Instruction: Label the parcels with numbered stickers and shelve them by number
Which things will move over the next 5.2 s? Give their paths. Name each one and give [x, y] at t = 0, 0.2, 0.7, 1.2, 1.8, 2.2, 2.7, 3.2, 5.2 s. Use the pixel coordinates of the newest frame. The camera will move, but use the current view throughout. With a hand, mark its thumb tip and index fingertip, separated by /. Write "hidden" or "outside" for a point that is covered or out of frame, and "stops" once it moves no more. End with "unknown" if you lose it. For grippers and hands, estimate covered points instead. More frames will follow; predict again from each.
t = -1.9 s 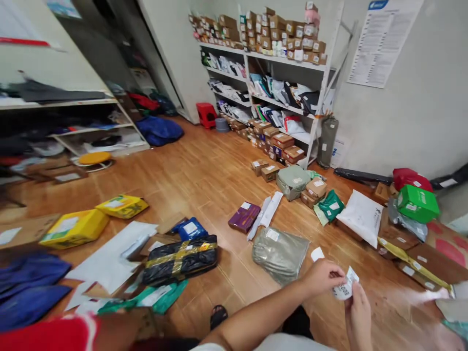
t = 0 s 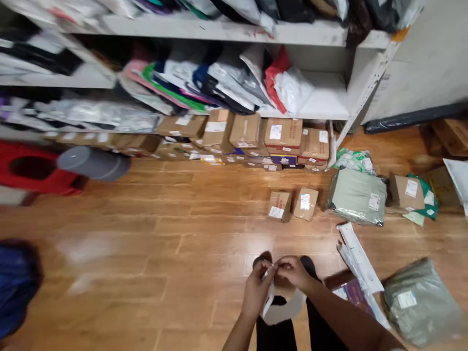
strip of numbered stickers: [273, 302] [278, 256] [278, 229] [275, 230] [271, 233] [270, 231] [271, 230] [267, 236] [198, 254]
left hand: [277, 265]/[272, 273] [281, 240]/[277, 246] [283, 221]/[280, 225] [276, 227]/[273, 230] [271, 229]/[267, 232] [272, 226]/[269, 228] [272, 225]/[272, 222] [268, 230]/[265, 233] [135, 280]/[140, 255]
right hand: [271, 272]/[274, 272] [281, 239]/[282, 242] [280, 224]/[282, 223] unknown

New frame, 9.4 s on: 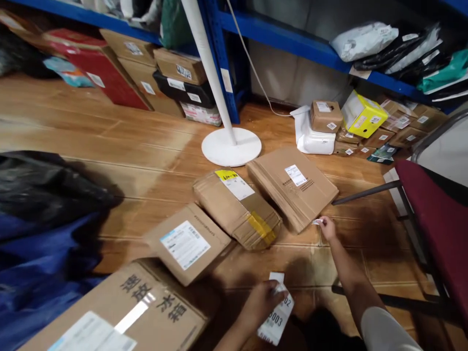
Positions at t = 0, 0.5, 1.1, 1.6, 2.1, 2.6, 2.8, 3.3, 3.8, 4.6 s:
strip of numbered stickers: [276, 314] [264, 300] [272, 289] [278, 332] [275, 325] [252, 300] [250, 300] [230, 336] outside outside
left hand: [285, 293]/[278, 303] [265, 269]/[267, 278] [267, 272]/[266, 283] [285, 314]/[280, 317] [280, 306]/[276, 309] [238, 287]/[243, 281] [231, 291]/[238, 290] [225, 335]/[228, 336] outside unknown
right hand: [317, 219]/[319, 221] [308, 225]/[306, 225] [267, 264]/[271, 264] [270, 251]/[271, 251] [264, 255]/[272, 253] [241, 284]/[243, 276] [237, 287]/[243, 278] [217, 304]/[226, 294] [218, 263]/[226, 258] outside

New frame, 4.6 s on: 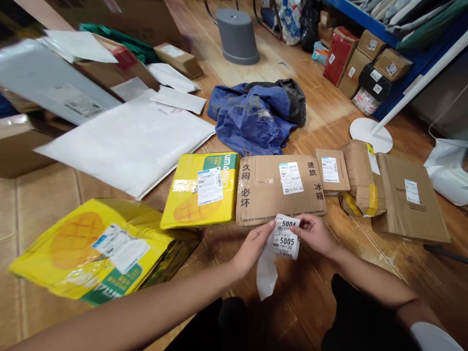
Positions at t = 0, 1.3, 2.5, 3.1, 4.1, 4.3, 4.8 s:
strip of numbered stickers: [282, 244] [251, 267] [193, 267] [195, 283] [197, 285] stops
left hand: [282, 223]/[286, 231] [252, 257]/[257, 261] [183, 258]/[198, 259] [194, 271]/[198, 271] [192, 276]/[196, 269] [182, 271]/[194, 265] [186, 267]/[190, 269]
right hand: [286, 230]/[290, 225] [330, 210]/[329, 207] [192, 260]/[204, 248] [204, 247]/[208, 249] [189, 274]/[202, 270] [185, 275]/[195, 269] [181, 273]/[191, 275]

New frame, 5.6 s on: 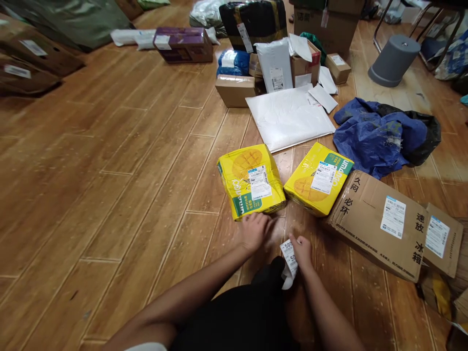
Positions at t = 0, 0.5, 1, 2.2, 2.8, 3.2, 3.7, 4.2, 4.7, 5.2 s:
strip of numbered stickers: [289, 261] [304, 257] [386, 234] hidden hidden hidden hidden hidden outside outside
left hand: [271, 224]/[272, 228] [271, 209]/[269, 207] [303, 190]/[303, 199] unknown
right hand: [289, 233]/[300, 247] [304, 227]/[311, 240] [387, 181]/[375, 209] unknown

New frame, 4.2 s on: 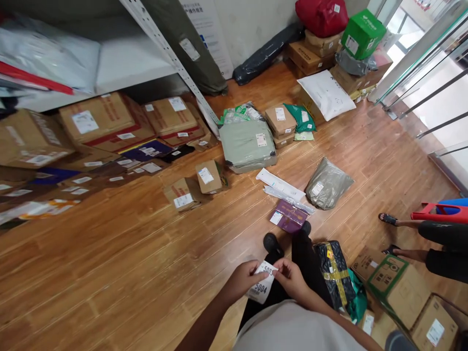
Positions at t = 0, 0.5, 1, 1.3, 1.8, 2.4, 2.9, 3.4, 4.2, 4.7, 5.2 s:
strip of numbered stickers: [262, 283] [288, 240] [283, 222] [281, 222] [278, 221] [277, 222] [276, 225] [285, 210] [289, 207] [286, 211] [286, 217]
left hand: [273, 274]/[263, 277] [295, 227]/[290, 234] [288, 215]/[287, 218] [283, 219]/[284, 219] [278, 218]/[281, 218] [279, 220]/[279, 221] [278, 222]/[273, 223] [285, 208]/[284, 210] [291, 202]/[291, 205] [290, 206]/[288, 208] [289, 215]/[286, 216]
right hand: [272, 271]/[274, 273] [296, 227]/[295, 230] [290, 213]/[290, 216] [285, 214]/[285, 217] [281, 212]/[281, 215] [279, 217]/[281, 217] [289, 223]/[290, 227] [295, 214]/[295, 216] [291, 203]/[292, 202] [289, 204]/[289, 204] [304, 202]/[304, 203]

